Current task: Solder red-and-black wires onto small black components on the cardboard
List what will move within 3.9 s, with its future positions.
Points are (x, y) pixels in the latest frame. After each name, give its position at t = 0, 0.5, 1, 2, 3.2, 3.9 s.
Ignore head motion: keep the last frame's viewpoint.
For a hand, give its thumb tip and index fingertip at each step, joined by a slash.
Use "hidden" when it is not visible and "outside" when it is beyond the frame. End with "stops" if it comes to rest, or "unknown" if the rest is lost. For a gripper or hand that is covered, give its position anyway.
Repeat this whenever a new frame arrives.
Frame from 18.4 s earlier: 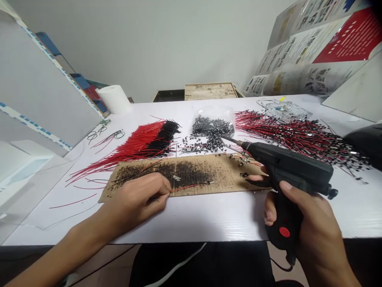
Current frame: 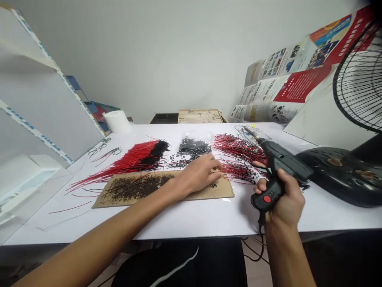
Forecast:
black soldering gun: (281, 167) (267, 173) (263, 175) stops
small black component: hidden hidden (214, 182) (191, 184) (189, 184) (192, 185)
left hand: (223, 173)/(222, 172) (209, 184)/(208, 186) (211, 186)/(212, 186) (188, 182)/(189, 185) (187, 183)/(185, 186) (190, 186)/(191, 187)
right hand: (275, 168)/(265, 166) (262, 171)/(247, 171) (259, 173)/(244, 172) (257, 174)/(245, 174) stops

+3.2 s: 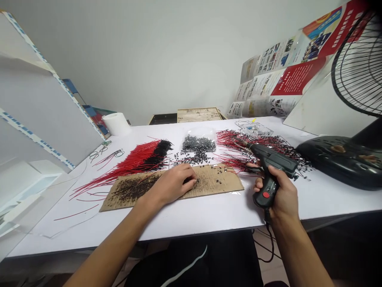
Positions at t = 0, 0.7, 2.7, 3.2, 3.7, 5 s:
left hand: (194, 180)/(192, 183) (198, 182)/(198, 184) (140, 183)/(139, 188) (150, 180)/(144, 186) (170, 168)/(163, 175) (180, 174)/(180, 182)
right hand: (268, 165)/(254, 166) (267, 165)/(256, 166) (265, 177)/(263, 172) (261, 168)/(257, 167) (260, 167)/(258, 167) (260, 168)/(256, 170)

